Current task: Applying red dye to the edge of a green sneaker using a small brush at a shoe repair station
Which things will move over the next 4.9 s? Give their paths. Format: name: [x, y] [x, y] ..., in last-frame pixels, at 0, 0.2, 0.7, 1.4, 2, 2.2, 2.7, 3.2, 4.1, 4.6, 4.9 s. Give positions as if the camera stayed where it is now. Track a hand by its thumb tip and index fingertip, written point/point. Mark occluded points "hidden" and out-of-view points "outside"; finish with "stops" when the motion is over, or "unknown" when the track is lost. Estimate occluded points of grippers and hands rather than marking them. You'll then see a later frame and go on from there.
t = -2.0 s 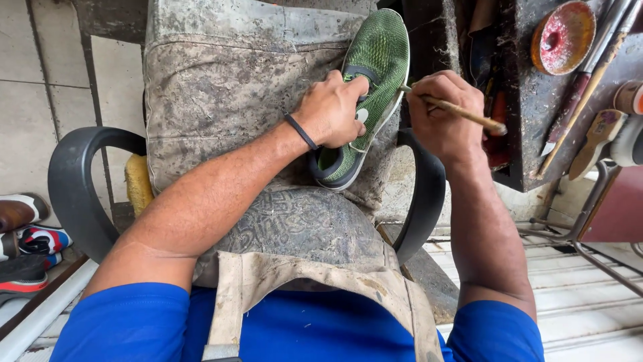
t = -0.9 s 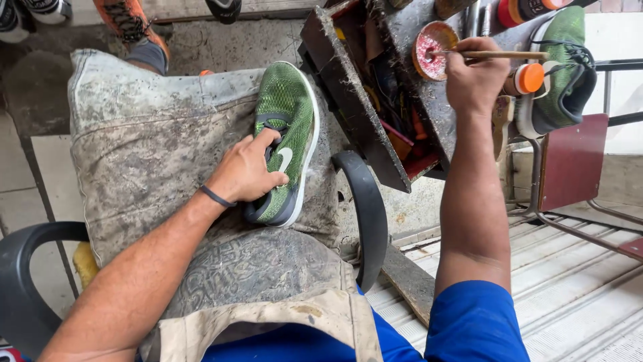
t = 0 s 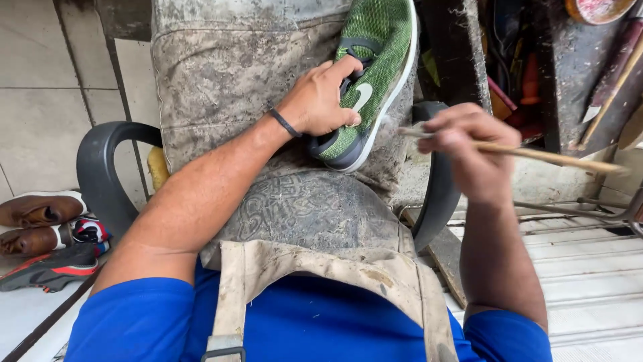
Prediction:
small wooden-handled paintbrush: [507, 150] [448, 149] [437, 142] [425, 128] [437, 105] [471, 85] [461, 93] [443, 98] [499, 76] [471, 71] [471, 52]
right hand: [439, 135]/[443, 136] [386, 141]/[392, 144] [386, 137]/[382, 140] [383, 131]/[380, 136] [401, 101]/[393, 103] [413, 81]/[410, 82] [389, 106]/[396, 105] [375, 130]/[384, 128] [413, 79]/[420, 82] [415, 60]/[423, 70] [423, 60]/[432, 62]

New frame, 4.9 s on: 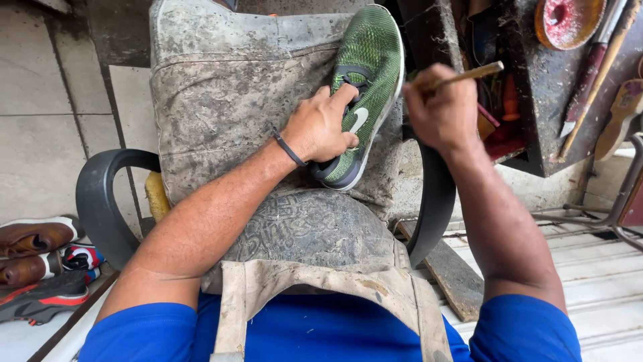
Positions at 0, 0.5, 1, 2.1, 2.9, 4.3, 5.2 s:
green mesh sneaker with white sole: [366, 97] [362, 97] [365, 100] [302, 133] [326, 190] [330, 142] [315, 131]
small wooden-handled paintbrush: [454, 78] [458, 76] [415, 140] [352, 177] [317, 176] [435, 80] [401, 63]
left hand: [354, 143]/[355, 98] [357, 143]/[352, 97] [355, 143]/[354, 99] [303, 163]/[282, 62] [333, 180]/[317, 128] [277, 86]/[286, 61] [341, 137]/[340, 43]
right hand: [410, 85]/[419, 88] [405, 65]/[417, 71] [375, 167]/[381, 171] [340, 185]/[350, 166] [322, 165]/[342, 141] [384, 155]/[379, 57] [376, 107]/[357, 80]

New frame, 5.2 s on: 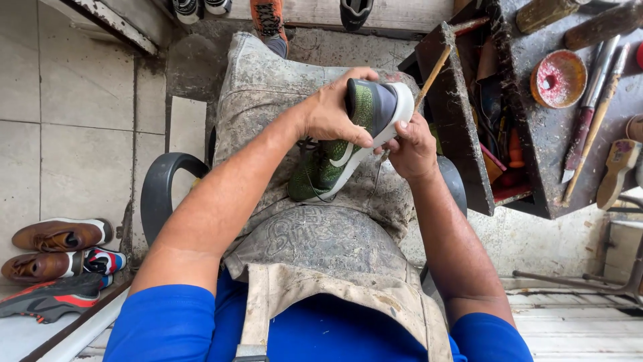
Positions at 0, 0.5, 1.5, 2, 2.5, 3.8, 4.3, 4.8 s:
green mesh sneaker with white sole: [347, 144] [368, 125] [390, 138] [392, 140] [395, 146] [386, 141] stops
small wooden-handled paintbrush: [419, 99] [461, 75] outside outside outside [531, 103] [496, 94] [490, 85]
left hand: [369, 147]/[374, 79] [401, 108]/[391, 55] [432, 78]/[420, 73] [429, 115]/[414, 99] [426, 131]/[420, 103] [428, 142]/[422, 100] [423, 133]/[420, 97] [421, 129]/[420, 100]
right hand: [397, 129]/[383, 110] [436, 81]/[423, 77] [599, 109]/[602, 119] [607, 106]/[618, 109] [603, 90]/[607, 82] [470, 91]/[484, 89] [443, 83]/[452, 84] [434, 77]/[443, 80]

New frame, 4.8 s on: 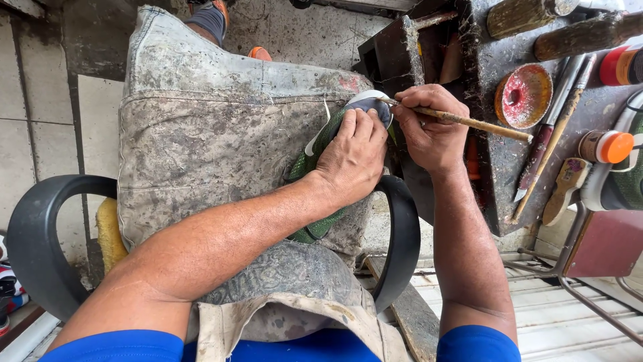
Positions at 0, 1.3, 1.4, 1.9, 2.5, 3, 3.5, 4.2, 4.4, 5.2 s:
small wooden-handled paintbrush: [456, 119] [454, 85] [506, 97] [587, 118] [569, 156] [476, 119] [458, 109] [455, 93] [461, 87] [464, 87]
right hand: [392, 101]/[402, 106] [414, 105]/[415, 103] [463, 101]/[461, 100] [543, 104]/[549, 99] [561, 120]/[553, 128] [408, 108]/[418, 106] [390, 102]/[400, 98] [388, 102]/[390, 100] [394, 101]/[395, 98] [389, 98]/[398, 96]

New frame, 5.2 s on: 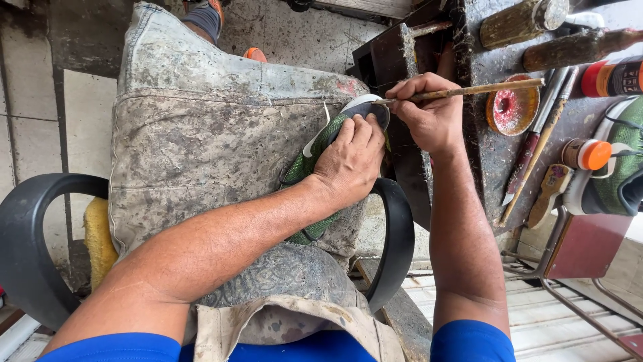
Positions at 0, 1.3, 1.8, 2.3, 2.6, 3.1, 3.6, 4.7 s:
small wooden-handled paintbrush: [459, 92] [458, 113] [545, 137] [571, 126] [586, 140] [475, 147] [457, 142] [448, 122]
left hand: [373, 157]/[375, 128] [376, 159]/[378, 125] [393, 146]/[369, 125] [387, 134]/[351, 96] [370, 133]/[346, 104] [363, 132]/[349, 106] [363, 134]/[346, 108] [366, 130]/[349, 113]
right hand: [387, 100]/[395, 98] [402, 112]/[404, 112] [475, 130]/[479, 130] [529, 115]/[527, 108] [543, 118]/[553, 117] [423, 124]/[432, 125] [410, 125]/[414, 132] [408, 117]/[408, 118]

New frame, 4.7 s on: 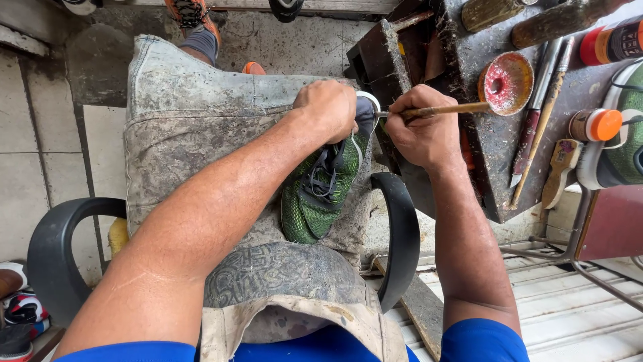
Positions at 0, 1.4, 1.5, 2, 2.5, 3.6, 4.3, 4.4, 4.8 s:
small wooden-handled paintbrush: [434, 111] [577, 135] [541, 142] [445, 127] [426, 136] [447, 125] [595, 120] [571, 104] [573, 105]
left hand: [358, 128]/[340, 114] [361, 120]/[340, 111] [356, 120]/[339, 115] [357, 120]/[340, 118] [359, 125]/[340, 124] [362, 123]/[336, 127] [371, 144]/[330, 108] [358, 139]/[333, 111] [346, 130]/[334, 115]
right hand: [394, 110]/[393, 112] [525, 111]/[536, 112] [486, 120]/[498, 120] [401, 115]/[403, 117] [391, 119]/[390, 124] [397, 113]/[402, 118] [538, 110]/[545, 100] [531, 97]/[531, 90] [532, 93]/[541, 92]

